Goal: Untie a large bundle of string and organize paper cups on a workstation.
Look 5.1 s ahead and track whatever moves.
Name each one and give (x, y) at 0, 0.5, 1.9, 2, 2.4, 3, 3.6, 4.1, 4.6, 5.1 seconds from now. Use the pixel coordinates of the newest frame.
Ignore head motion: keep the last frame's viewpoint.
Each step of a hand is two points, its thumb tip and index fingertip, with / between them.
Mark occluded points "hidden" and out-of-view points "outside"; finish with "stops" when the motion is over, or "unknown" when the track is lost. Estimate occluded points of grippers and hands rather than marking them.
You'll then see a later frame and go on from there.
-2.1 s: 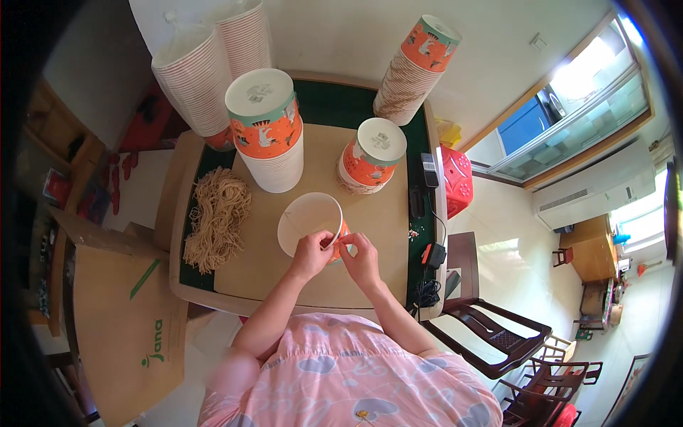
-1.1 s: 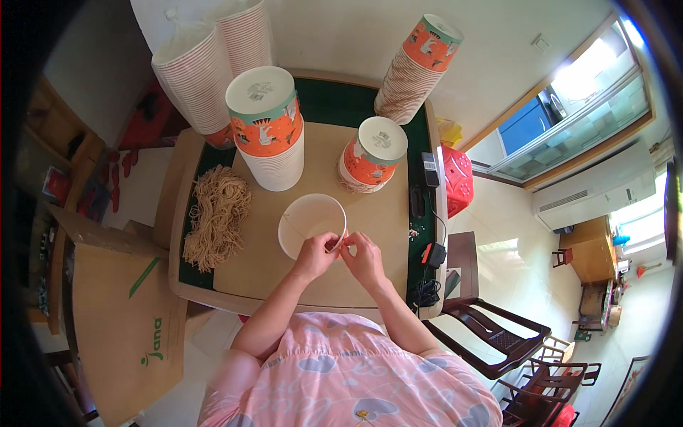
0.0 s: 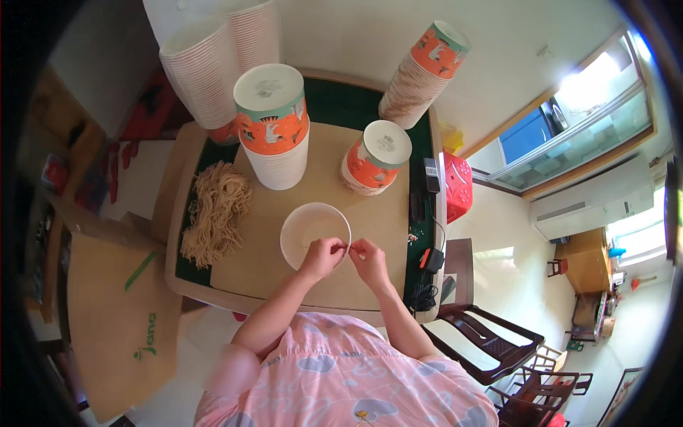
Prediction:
left hand: (344, 249)/(345, 247) (344, 252)/(341, 251) (353, 254)/(353, 249) (353, 256)/(355, 253) (351, 257)/(352, 254) (348, 251)/(348, 251) (350, 250)/(349, 250) (346, 248)/(340, 259) (347, 254)/(343, 265) (346, 252)/(339, 256)
right hand: (351, 251)/(353, 248) (358, 252)/(356, 245) (353, 250)/(355, 237) (353, 248)/(355, 235) (361, 244)/(363, 230) (365, 248)/(363, 231) (363, 248)/(365, 246) (352, 265)/(354, 262) (353, 263)/(354, 260) (352, 259)/(353, 256)

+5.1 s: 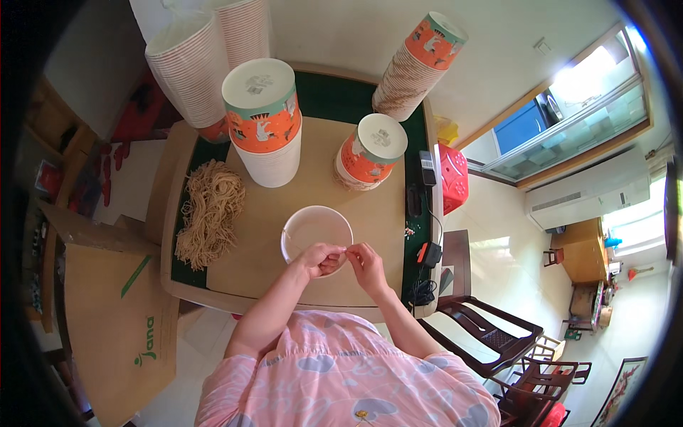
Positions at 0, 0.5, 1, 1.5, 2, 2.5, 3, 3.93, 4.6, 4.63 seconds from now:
orange printed paper cup: (317, 240) (307, 245) stops
piece of tan string: (346, 252) (344, 253) (342, 251) (339, 250) (339, 251) (331, 249) (335, 249) (329, 248) (338, 249) (339, 250)
left hand: (343, 249)/(336, 253) (343, 249)/(342, 251) (340, 257)/(339, 254) (336, 251)/(334, 251) (337, 254)/(333, 255) (326, 249)/(327, 249) (334, 251)/(333, 249) (327, 245)/(327, 245) (332, 252)/(329, 254) (334, 254)/(331, 256)
right hand: (349, 256)/(350, 253) (348, 252)/(349, 252) (345, 252)/(342, 251) (343, 250)/(342, 252) (342, 253)/(340, 253) (338, 254)/(338, 249) (339, 254)/(339, 252) (335, 253)/(336, 252) (343, 249)/(345, 247) (344, 250)/(346, 248)

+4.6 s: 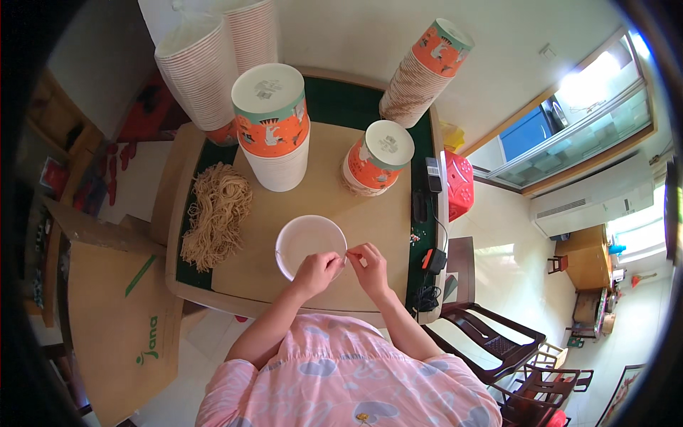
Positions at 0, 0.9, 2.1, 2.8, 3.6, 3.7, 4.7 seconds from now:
orange printed paper cup: (311, 249) (319, 275) (397, 192) (387, 148) (382, 152) stops
piece of tan string: (345, 255) (351, 269) hidden hidden hidden hidden hidden
left hand: (339, 259)/(336, 261) (347, 277)/(345, 276) (316, 305)/(328, 296) outside outside outside outside
right hand: (349, 255)/(351, 253) (348, 251)/(350, 247) (422, 196)/(433, 174) (385, 161)/(390, 142) outside outside outside

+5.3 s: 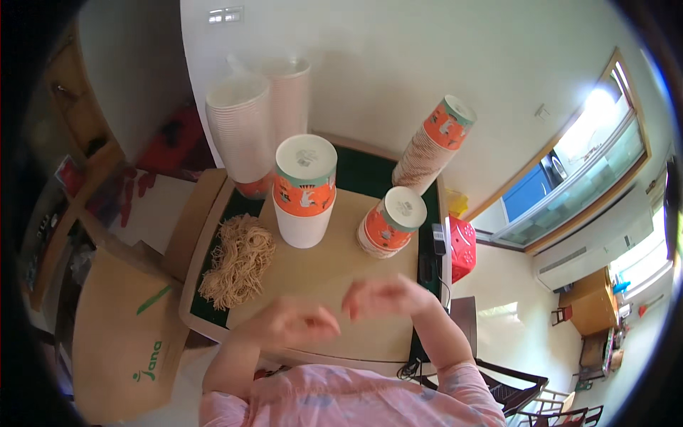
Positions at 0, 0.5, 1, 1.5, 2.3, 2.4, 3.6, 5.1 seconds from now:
orange printed paper cup: (305, 175) (305, 177) (309, 167) (327, 273) (325, 294) (325, 294) (330, 291) (313, 287)
piece of tan string: hidden hidden hidden hidden (249, 262) (234, 256) (406, 326) (340, 296)
left hand: (325, 336)/(331, 333) (272, 202)/(271, 204) (263, 180)/(263, 183) (243, 256)/(242, 253) (254, 261)/(252, 264) (240, 251)/(238, 252) (304, 300)/(305, 297) (332, 305)/(336, 291)
right hand: (369, 311)/(356, 312) (339, 196)/(337, 196) (342, 177)/(339, 178) (368, 295)/(360, 291) (382, 310)/(376, 305) (389, 309)/(383, 304) (403, 324)/(406, 323) (343, 300)/(344, 296)

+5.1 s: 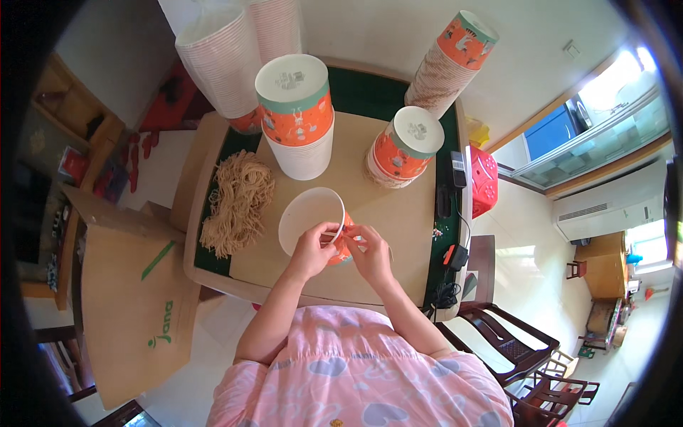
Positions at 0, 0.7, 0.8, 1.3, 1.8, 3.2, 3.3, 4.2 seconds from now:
orange printed paper cup: (315, 225) (320, 229) (320, 231) (330, 241) stops
piece of tan string: (345, 234) (349, 235) (351, 235) (362, 249) (358, 244) (359, 238) (359, 238) (344, 255)
left hand: (336, 244)/(341, 228) (344, 244)/(349, 230) (347, 241)/(351, 231) (351, 240)/(352, 243) (353, 245)/(353, 245) (358, 236)/(355, 230) (358, 237)/(357, 233) (354, 241)/(355, 244)
right hand: (348, 239)/(350, 234) (354, 238)/(355, 233) (356, 238)/(357, 234) (372, 248)/(371, 237) (363, 245)/(362, 218) (369, 248)/(364, 237) (370, 249)/(364, 233) (351, 269)/(343, 264)

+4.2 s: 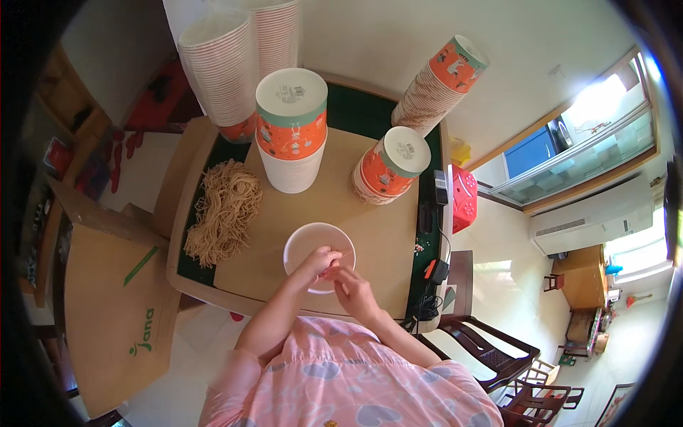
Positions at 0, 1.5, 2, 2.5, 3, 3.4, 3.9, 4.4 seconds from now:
orange printed paper cup: (319, 256) (317, 275) (326, 249) (318, 252) (318, 253) (318, 252) (321, 253) (312, 261)
piece of tan string: (331, 268) (335, 260) (349, 264) stops
right hand: (338, 282)/(331, 277) (345, 260)/(343, 256) (349, 269)/(350, 265) (364, 268)/(366, 264) (356, 268)/(358, 267) (356, 266)/(360, 270) (354, 269)/(356, 269) (351, 267)/(353, 266)

